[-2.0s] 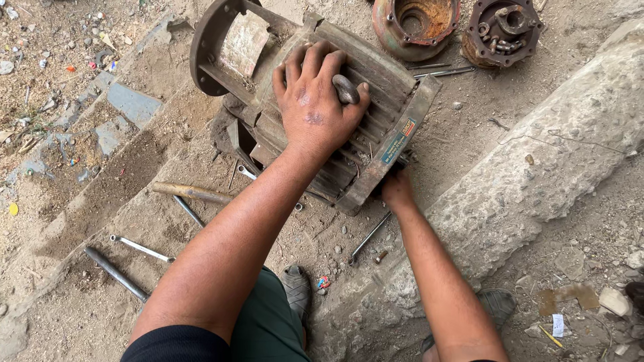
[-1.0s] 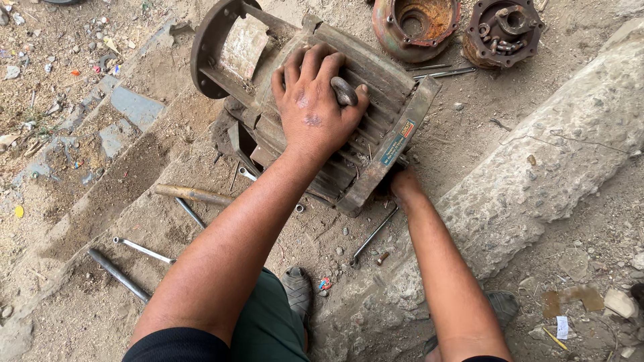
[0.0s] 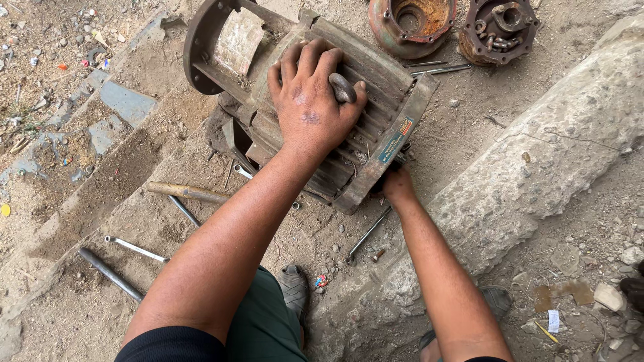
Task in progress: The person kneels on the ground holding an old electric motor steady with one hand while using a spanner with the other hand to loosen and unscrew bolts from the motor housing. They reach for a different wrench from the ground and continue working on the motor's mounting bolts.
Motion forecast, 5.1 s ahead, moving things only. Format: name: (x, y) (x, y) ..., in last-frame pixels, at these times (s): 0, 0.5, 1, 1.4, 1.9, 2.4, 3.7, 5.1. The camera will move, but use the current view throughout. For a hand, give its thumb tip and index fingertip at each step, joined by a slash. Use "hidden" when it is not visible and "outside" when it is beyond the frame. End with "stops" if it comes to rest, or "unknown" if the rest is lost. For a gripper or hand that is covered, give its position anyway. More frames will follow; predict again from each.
silver open-ended spanner: (392, 169) (341, 251) (393, 175) (387, 178) (377, 200) (386, 218) (393, 176) (382, 196)
right hand: (374, 167)/(374, 160) (336, 234)/(336, 228) (385, 171)/(376, 168) (378, 176)/(366, 180) (367, 196)/(360, 185) (380, 208)/(374, 206) (383, 178)/(372, 185) (368, 196)/(364, 193)

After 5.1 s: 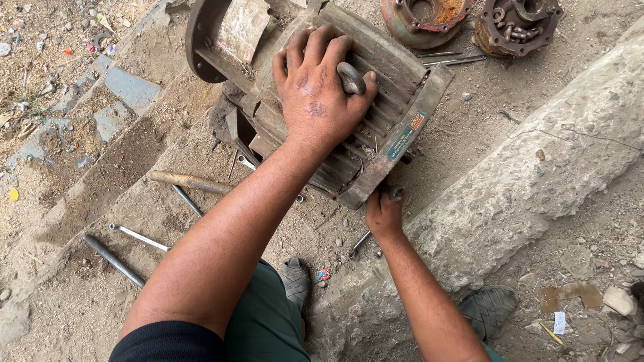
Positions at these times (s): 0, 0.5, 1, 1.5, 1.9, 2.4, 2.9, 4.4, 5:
silver open-ended spanner: (388, 191) (378, 201) (415, 177) hidden hidden hidden (390, 186) hidden hidden
right hand: (373, 191)/(370, 187) (364, 200)/(361, 194) (406, 168)/(396, 172) (384, 152)/(375, 156) (377, 147)/(367, 158) (376, 152)/(367, 157) (378, 182)/(375, 176) (383, 150)/(371, 153) (382, 155)/(375, 153)

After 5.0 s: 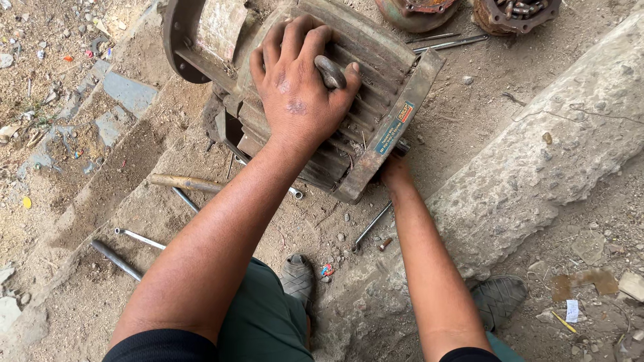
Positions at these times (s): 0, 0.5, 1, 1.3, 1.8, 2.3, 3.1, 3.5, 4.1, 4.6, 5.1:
silver open-ended spanner: hidden hidden hidden (405, 165) (403, 147) (402, 163) (363, 226) (404, 152) (380, 182) (361, 207) (405, 149)
right hand: (382, 146)/(375, 143) (382, 146)/(372, 145) (384, 148)/(373, 143) (390, 158)/(382, 159) (387, 153)/(380, 146) (384, 165)/(381, 151) (358, 209)/(357, 199) (399, 148)/(385, 147) (384, 144)/(378, 142) (354, 209)/(348, 200) (397, 150)/(387, 150)

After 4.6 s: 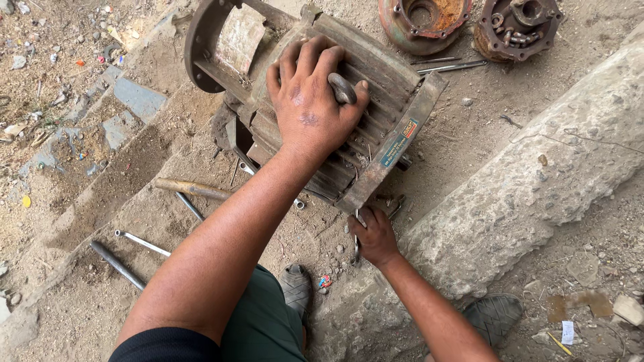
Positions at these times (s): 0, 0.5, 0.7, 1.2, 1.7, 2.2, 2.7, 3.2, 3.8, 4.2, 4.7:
silver open-ended spanner: (360, 220) (405, 166) (404, 168) (402, 175) (400, 182) (400, 177) hidden hidden (409, 156) (405, 162) (394, 186)
right hand: (353, 222)/(348, 213) (398, 166)/(388, 166) (392, 158)/(381, 163) (388, 156)/(379, 156) (382, 176)/(381, 171) (396, 163)/(388, 171) (394, 153)/(380, 167) (383, 143)/(379, 144) (402, 158)/(403, 140) (394, 154)/(392, 147) (375, 178)/(373, 179)

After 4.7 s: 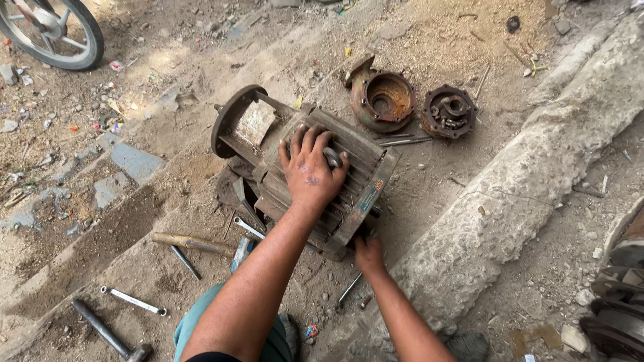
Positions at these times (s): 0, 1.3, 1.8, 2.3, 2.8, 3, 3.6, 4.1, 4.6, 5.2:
silver open-ended spanner: (368, 237) hidden (377, 224) hidden hidden hidden (362, 224) (362, 210) hidden hidden
left hand: (344, 157)/(330, 136) (347, 153)/(332, 132) (346, 153)/(330, 131) (335, 153)/(323, 132) (328, 153)/(317, 134) stops
right hand: (352, 231)/(351, 232) (355, 197)/(345, 203) (371, 211)/(364, 213) (361, 203)/(354, 203) (350, 200)/(342, 200) (352, 195)/(343, 194) (361, 205)/(349, 207) (351, 203)/(351, 203) (350, 203)/(347, 189) (352, 204)/(349, 200)

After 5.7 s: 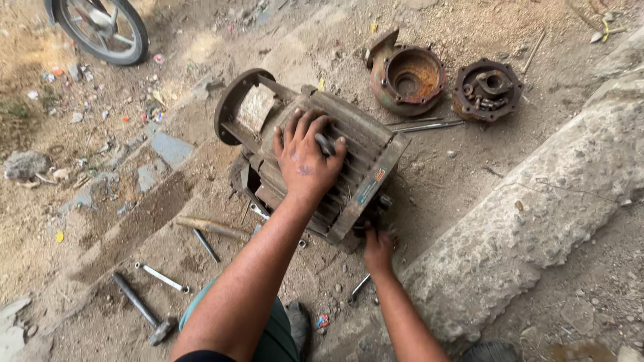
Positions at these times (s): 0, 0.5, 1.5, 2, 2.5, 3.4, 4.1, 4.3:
silver open-ended spanner: (377, 230) (387, 227) (367, 248) (356, 259) (390, 205) hidden (380, 234) (390, 209)
right hand: (362, 216)/(358, 216) (384, 209)/(379, 215) (375, 190)/(381, 189) (344, 253)/(347, 242) (385, 189)/(374, 196) (373, 186)/(367, 189) (381, 220)/(376, 234) (384, 195)/(377, 198)

